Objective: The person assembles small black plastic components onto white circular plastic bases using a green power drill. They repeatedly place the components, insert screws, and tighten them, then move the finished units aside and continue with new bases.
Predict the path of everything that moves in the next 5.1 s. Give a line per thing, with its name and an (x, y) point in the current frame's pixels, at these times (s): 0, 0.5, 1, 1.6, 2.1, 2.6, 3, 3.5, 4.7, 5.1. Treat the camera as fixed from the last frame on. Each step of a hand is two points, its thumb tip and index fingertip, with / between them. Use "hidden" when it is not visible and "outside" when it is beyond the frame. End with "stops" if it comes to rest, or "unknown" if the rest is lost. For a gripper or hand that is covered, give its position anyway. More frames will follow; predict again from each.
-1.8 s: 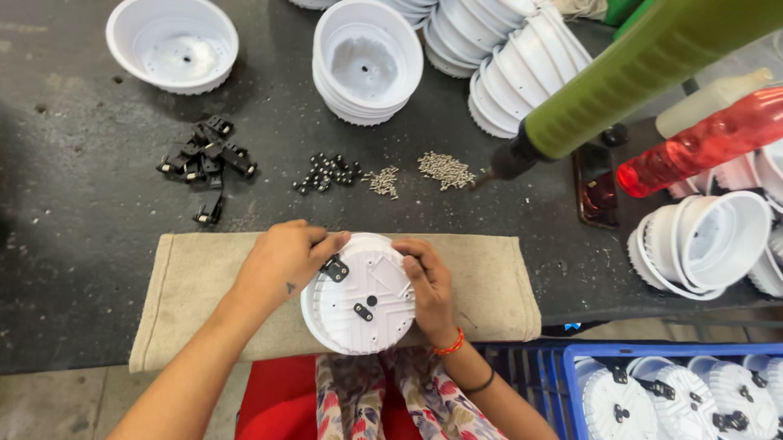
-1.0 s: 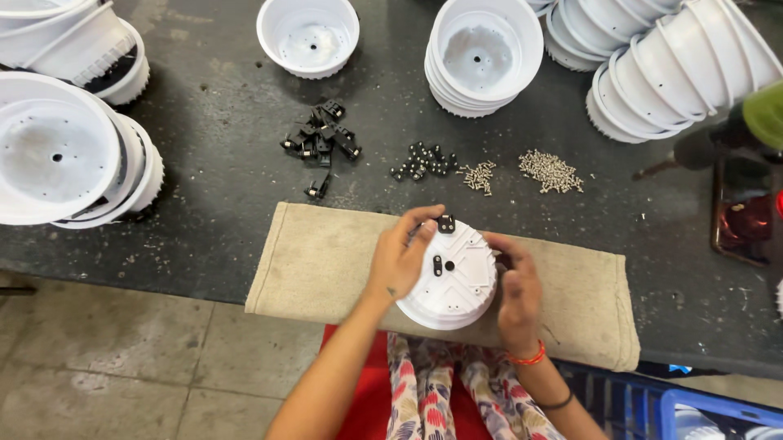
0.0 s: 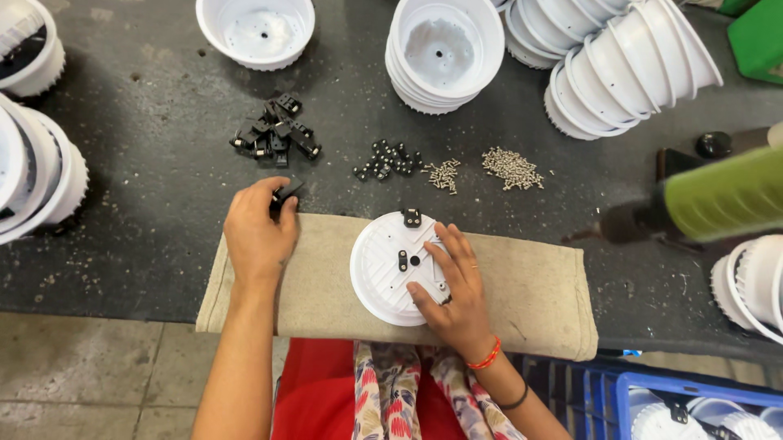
black plastic spring clip: (284, 196) (258, 199) (283, 273) (402, 340) (408, 367) (427, 377) (479, 304) (455, 285) (425, 357) (438, 337)
left hand: (290, 199)/(282, 180) (270, 197)/(261, 187) (283, 289)/(263, 279) (379, 360)/(384, 342) (393, 375)/(405, 347) (418, 384)/(432, 364) (421, 327)/(388, 260) (414, 316)/(392, 271) (427, 381)/(425, 361) (438, 352)/(437, 342)
right hand: (412, 285)/(429, 247) (406, 285)/(419, 249) (420, 339)/(414, 312) (399, 350)/(399, 321) (403, 391)/(392, 335) (415, 414)/(424, 356) (495, 309)/(479, 306) (472, 284)/(456, 280) (436, 379)/(438, 349) (443, 355)/(444, 344)

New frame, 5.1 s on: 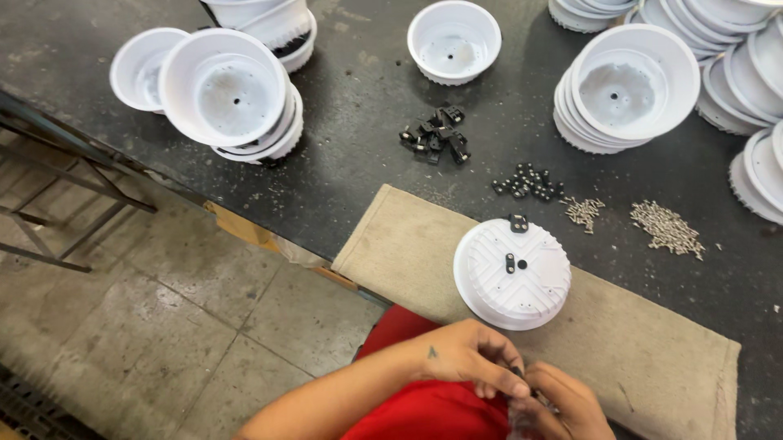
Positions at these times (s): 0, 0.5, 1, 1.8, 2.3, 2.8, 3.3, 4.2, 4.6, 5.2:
black plastic spring clip: (519, 376) (499, 345) (503, 332) (491, 340) (491, 341) (512, 337) (526, 337) stops
left hand: (516, 390)/(516, 382) (505, 368)/(489, 330) (519, 343)/(487, 309) (491, 347)/(472, 369) (492, 352)/(500, 381) (510, 346)/(508, 381) (523, 346)/(523, 381) (530, 346)/(522, 383) (527, 346)/(520, 381) (524, 349)/(522, 384)
right hand: (516, 402)/(519, 391) (500, 371)/(509, 359) (489, 368)/(503, 372) (473, 375)/(487, 376) (666, 304)/(656, 306) (658, 256)/(662, 252) (550, 341)/(544, 323) (562, 346)/(540, 325) (546, 334)/(542, 319) (546, 334)/(542, 324)

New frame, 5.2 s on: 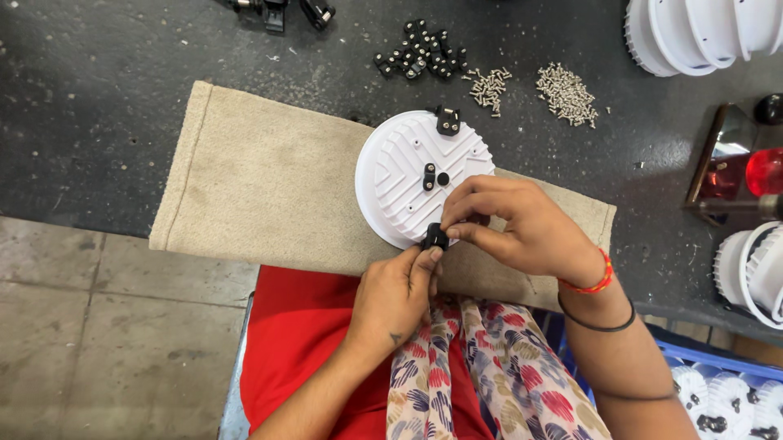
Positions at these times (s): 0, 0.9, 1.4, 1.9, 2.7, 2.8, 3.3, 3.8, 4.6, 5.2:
black plastic spring clip: (434, 237) (420, 229) (409, 230) (418, 230) (432, 229) (430, 229) (423, 226) (426, 224) (438, 224) (440, 226)
green power drill: (766, 205) (766, 205) (766, 205) (766, 205) (766, 205) (766, 205) (766, 205) (721, 212) (659, 220) (655, 214)
small silver screw: hidden hidden hidden (545, 116) (437, 224) stops
left hand: (433, 250)/(434, 280) (419, 244)/(422, 272) (409, 243)/(412, 270) (416, 244)/(417, 274) (430, 241)/(427, 272) (429, 240)/(426, 272) (424, 241)/(422, 268) (426, 236)/(423, 267) (436, 237)/(435, 267) (436, 239)/(438, 266)
right hand: (455, 235)/(451, 226) (549, 157)/(546, 148) (543, 117)/(549, 112) (543, 117)/(545, 113) (450, 237)/(442, 218) (448, 241)/(442, 222) (439, 243)/(435, 225) unknown

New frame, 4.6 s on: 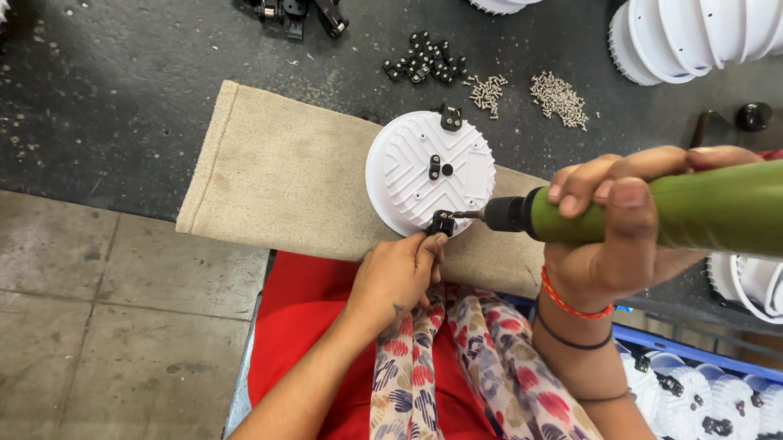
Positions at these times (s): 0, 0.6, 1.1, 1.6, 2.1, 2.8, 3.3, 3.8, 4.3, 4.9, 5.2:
green power drill: (648, 210) (644, 205) (649, 187) (639, 205) (634, 200) (641, 180) (714, 189) (663, 184) (642, 191) (642, 206) (642, 173)
right hand: (630, 180)/(702, 158) (598, 186)/(666, 155) (610, 166)/(683, 134) (600, 184)/(679, 153) (593, 181)/(687, 145) (749, 207)/(678, 114) outside outside/(666, 165) outside/(643, 173) outside/(631, 188) outside/(655, 155)

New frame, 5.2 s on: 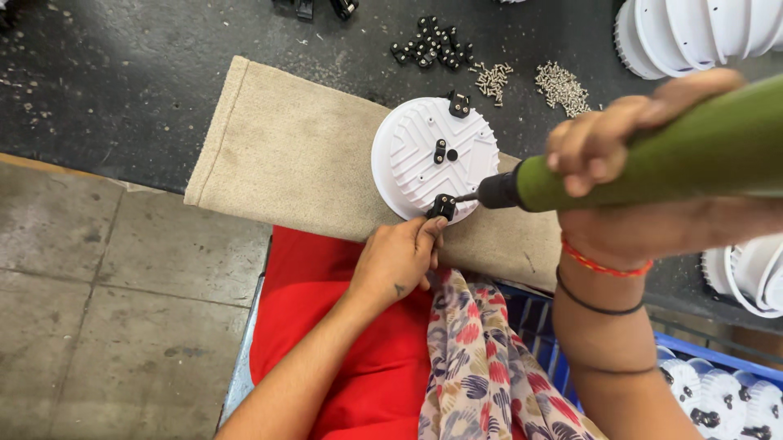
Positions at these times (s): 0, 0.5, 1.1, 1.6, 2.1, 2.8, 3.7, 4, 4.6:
white round plastic base: (434, 160) (434, 160) (434, 160) (434, 160) (434, 160) (434, 160) (434, 160) (434, 160) (383, 116)
black plastic spring clip: (442, 208) (442, 206) (444, 209) (445, 205) (448, 205) (456, 210) (455, 225) (443, 212) (365, 176)
green power drill: (642, 161) (646, 177) (636, 181) (649, 177) (643, 184) (653, 205) (668, 250) (663, 173) (670, 173)
left hand: (439, 219)/(436, 251) (438, 218)/(434, 250) (441, 220)/(438, 251) (441, 218)/(437, 250) (443, 219)/(441, 249) (449, 222)/(450, 247) (445, 237)/(450, 254) (439, 226)/(438, 249) (363, 190)/(351, 169)
right hand: outside/(655, 143) outside/(674, 164) outside/(620, 172) outside/(669, 169) outside/(632, 184) outside/(683, 188) (782, 272)/(628, 206) outside/(685, 152) (695, 204)/(633, 162)

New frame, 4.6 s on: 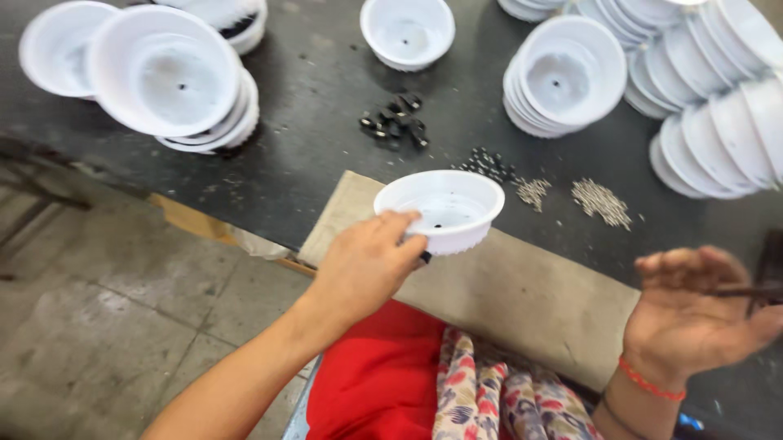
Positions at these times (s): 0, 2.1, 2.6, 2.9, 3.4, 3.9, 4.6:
white round plastic base: (568, 70) (568, 70) (568, 70) (568, 70) (568, 70) (555, 66) (397, 248)
right hand: (775, 324)/(693, 273) (506, 260)/(498, 262) (501, 262)/(499, 261) (502, 265)/(502, 265) (508, 261)/(506, 261) (495, 249)/(495, 253) (498, 255)/(496, 257)

